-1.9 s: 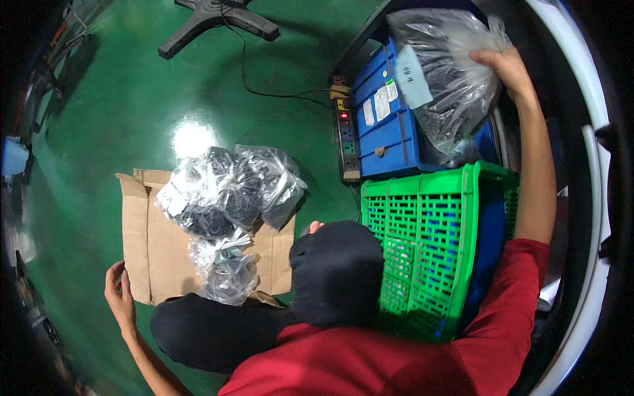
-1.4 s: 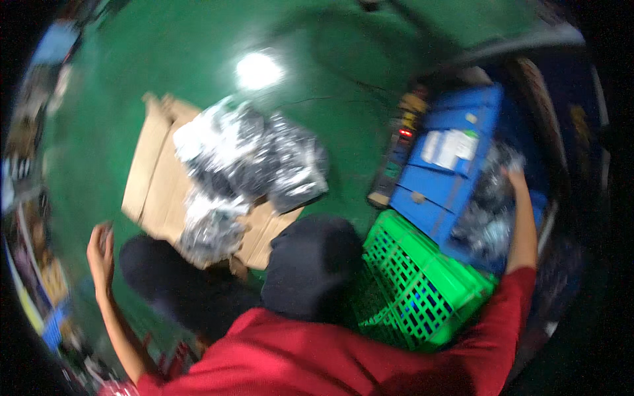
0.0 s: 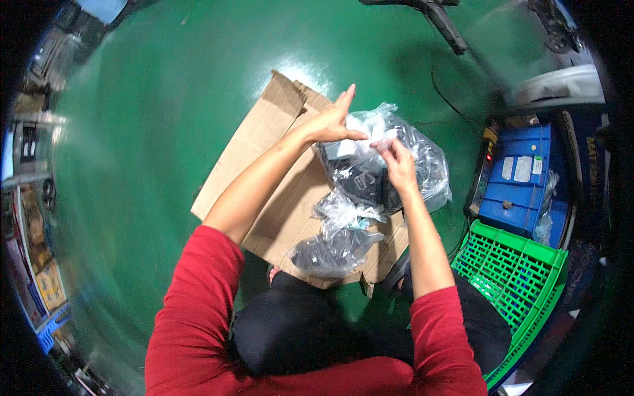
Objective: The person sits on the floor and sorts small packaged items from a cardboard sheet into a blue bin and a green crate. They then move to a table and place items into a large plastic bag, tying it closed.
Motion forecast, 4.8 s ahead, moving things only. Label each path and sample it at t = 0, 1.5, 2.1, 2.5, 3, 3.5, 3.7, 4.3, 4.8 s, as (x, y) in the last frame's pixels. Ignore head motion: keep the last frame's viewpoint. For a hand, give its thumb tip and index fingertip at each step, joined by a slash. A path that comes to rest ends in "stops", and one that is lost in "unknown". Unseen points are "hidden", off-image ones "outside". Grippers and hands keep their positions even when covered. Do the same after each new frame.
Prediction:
medium clear bag of dark parts labelled 2.5: (359, 163) (301, 170) (296, 162) (290, 168) (294, 170) (285, 168) (289, 165) (284, 165) (339, 136)
small knotted clear bag of dark parts: (345, 211) (345, 211) (345, 211) (345, 211) (345, 211) (345, 211) (345, 211) (345, 211) (359, 210)
left hand: (360, 139)/(350, 92) (317, 170)/(315, 135) (291, 121)/(299, 142) (295, 149)/(292, 145) (285, 151)/(277, 147) (292, 160)/(288, 160) (286, 152)/(281, 157) (275, 180)/(273, 192) (347, 224)/(349, 205)
right hand: (380, 147)/(377, 145) (298, 135)/(302, 131) (302, 136)/(301, 125) (303, 158)/(302, 134) (291, 156)/(296, 153) (290, 143)/(291, 139) (289, 130)/(295, 128) (293, 156)/(288, 134) (385, 128)/(370, 110)

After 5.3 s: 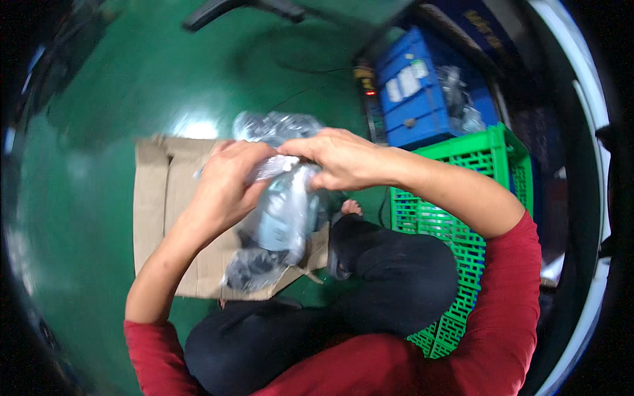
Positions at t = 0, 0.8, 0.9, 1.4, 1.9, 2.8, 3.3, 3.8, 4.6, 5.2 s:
medium clear bag of dark parts labelled 2.5: (284, 208) (454, 104) (459, 108) (460, 108) (462, 106) (462, 106) (462, 106) (462, 106) hidden hidden
small clear bag of black parts: (255, 269) (255, 269) (255, 269) (264, 256) (252, 237) (252, 238) (259, 229) (241, 220) (458, 47) hidden
small clear bag of black parts with pale label: (222, 164) (222, 164) (222, 164) (222, 164) (217, 179) (216, 190) (221, 213) (242, 206) (465, 38) hidden
large knotted clear bag of black rings: (272, 129) (272, 129) (272, 129) (272, 129) (272, 129) (272, 129) (269, 154) (373, 97) (448, 121) (458, 102)
left hand: (266, 173)/(274, 145) (103, 234)/(105, 224) (112, 264)/(112, 256) (241, 282)/(242, 269) (229, 259)/(227, 252) (241, 262)/(240, 242) (237, 250)/(233, 230) (219, 239)/(222, 215) (459, 57)/(453, 41) (222, 96)/(218, 93)
right hand: (316, 180)/(283, 154) (460, 107)/(453, 95) (448, 121)/(439, 111) (458, 105)/(454, 100) (236, 171)/(227, 151) (219, 181)/(221, 173) (255, 157)/(263, 124) (382, 64)/(366, 43) (466, 125)/(461, 124) (370, 67)/(364, 62)

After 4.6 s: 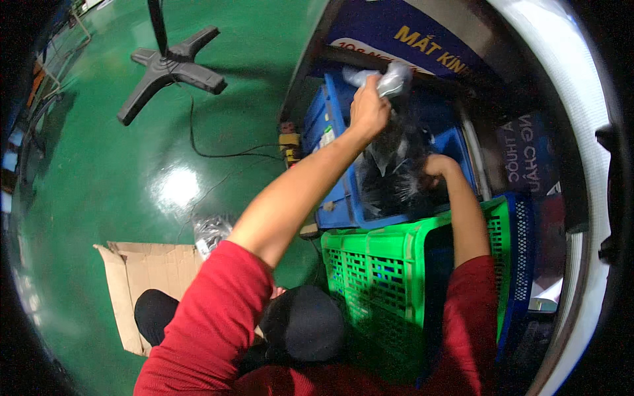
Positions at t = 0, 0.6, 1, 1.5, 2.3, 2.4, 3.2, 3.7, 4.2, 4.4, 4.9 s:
large knotted clear bag of black rings: (396, 173) (389, 185) stops
clear bag of black rings with white label: (212, 236) (212, 236) (227, 241) (214, 254) (195, 267) (191, 278) (190, 286) stops
left hand: (381, 102)/(373, 80) (129, 224)/(131, 215) (157, 366)/(149, 365) (183, 280)/(184, 270) (193, 278)/(192, 273) (188, 286)/(188, 282) (199, 280)/(205, 287) (196, 289)/(198, 293) (187, 282)/(193, 289) (187, 285)/(194, 290) (183, 240)/(172, 216)
right hand: (420, 176)/(415, 173) (253, 160)/(250, 152) (241, 233)/(253, 206) (226, 242)/(224, 244) (218, 273)/(220, 263) (214, 279)/(216, 270) (208, 289)/(212, 284) (215, 283)/(231, 285) (218, 270)/(229, 273) (224, 258)/(234, 259) (239, 181)/(237, 172)

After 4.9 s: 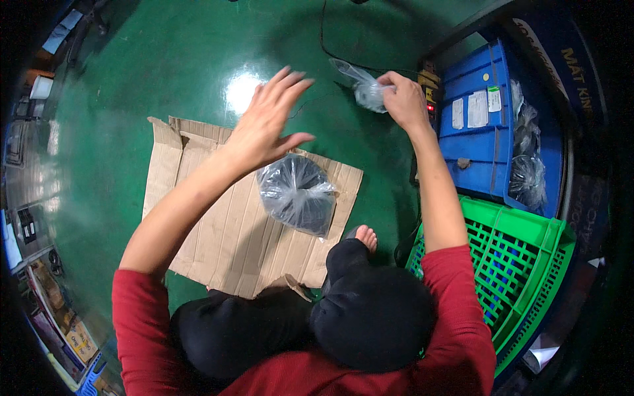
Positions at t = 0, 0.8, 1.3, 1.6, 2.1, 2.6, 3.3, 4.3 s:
clear bag of black rings with white label: (296, 193) (307, 201) (549, 147) (516, 161) (516, 153) (516, 153) hidden hidden
small clear bag of dark parts labelled 110: (369, 91) (168, 154) (142, 177) (128, 206) (155, 306) (83, 213) (49, 128) (55, 150)
flattened cardboard sheet: (248, 210) (248, 210) (248, 210) (248, 210) (227, 214) (130, 96) (524, 108) (576, 124)
left hand: (305, 129)/(305, 93) (133, 143)/(157, 131) (106, 180)/(124, 161) (101, 214)/(110, 198) (141, 315)/(142, 305) (67, 222)/(75, 205) unknown
right hand: (384, 92)/(381, 82) (323, 185)/(323, 172) (569, 135)/(568, 129) (520, 144)/(518, 133) (204, 157)/(216, 112) outside/(240, 6) (569, 273)/(564, 269) (482, 90)/(520, 70)

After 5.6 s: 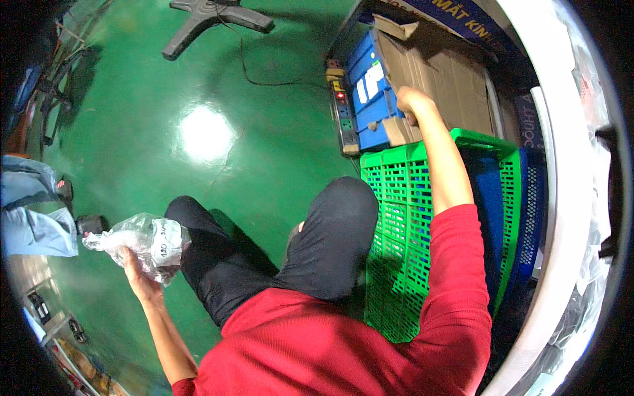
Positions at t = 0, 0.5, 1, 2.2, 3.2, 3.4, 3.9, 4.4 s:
small clear bag of dark parts labelled 110: (149, 246) (67, 250) hidden hidden hidden hidden hidden hidden
flattened cardboard sheet: (436, 84) (421, 82) (421, 82) hidden hidden hidden hidden hidden
bulky clear bag of grey parts: hidden hidden hidden (513, 366) (513, 366) (513, 366) (531, 379) hidden
left hand: (123, 250)/(130, 239) (101, 202)/(113, 180) (22, 202)/(58, 178) unknown
right hand: (403, 105)/(403, 108) (234, 114)/(224, 104) (68, 146)/(120, 40) unknown

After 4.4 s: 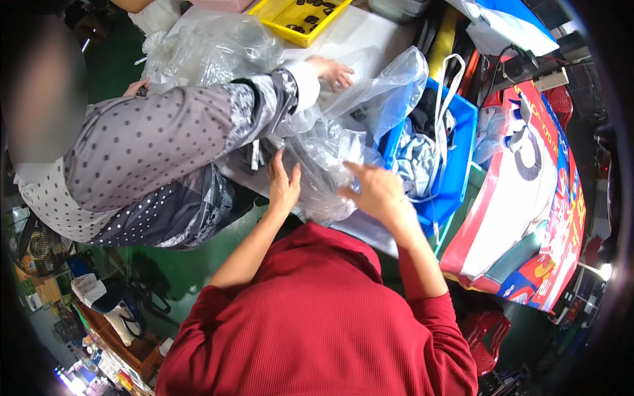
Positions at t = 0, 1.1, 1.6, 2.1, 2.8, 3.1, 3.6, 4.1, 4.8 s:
large loose plastic bag labelled 079: (386, 91) (385, 88) (411, 45) (436, 29) (417, 32) (367, 47) (367, 93) (346, 114) (363, 106)
left hand: (296, 166)/(280, 149) (344, 72)/(345, 68) (391, 0)/outside outside outside (318, 54)/(371, 52) (327, 101)/(372, 107) (344, 121)/(391, 135) (340, 117)/(344, 111)
right hand: (344, 185)/(352, 158) (397, 97)/(426, 52) (453, 44)/(476, 45) (439, 73)/(507, 45) outside outside (364, 2)/(381, 4) (305, 36)/(310, 27) (339, 35)/(352, 29)

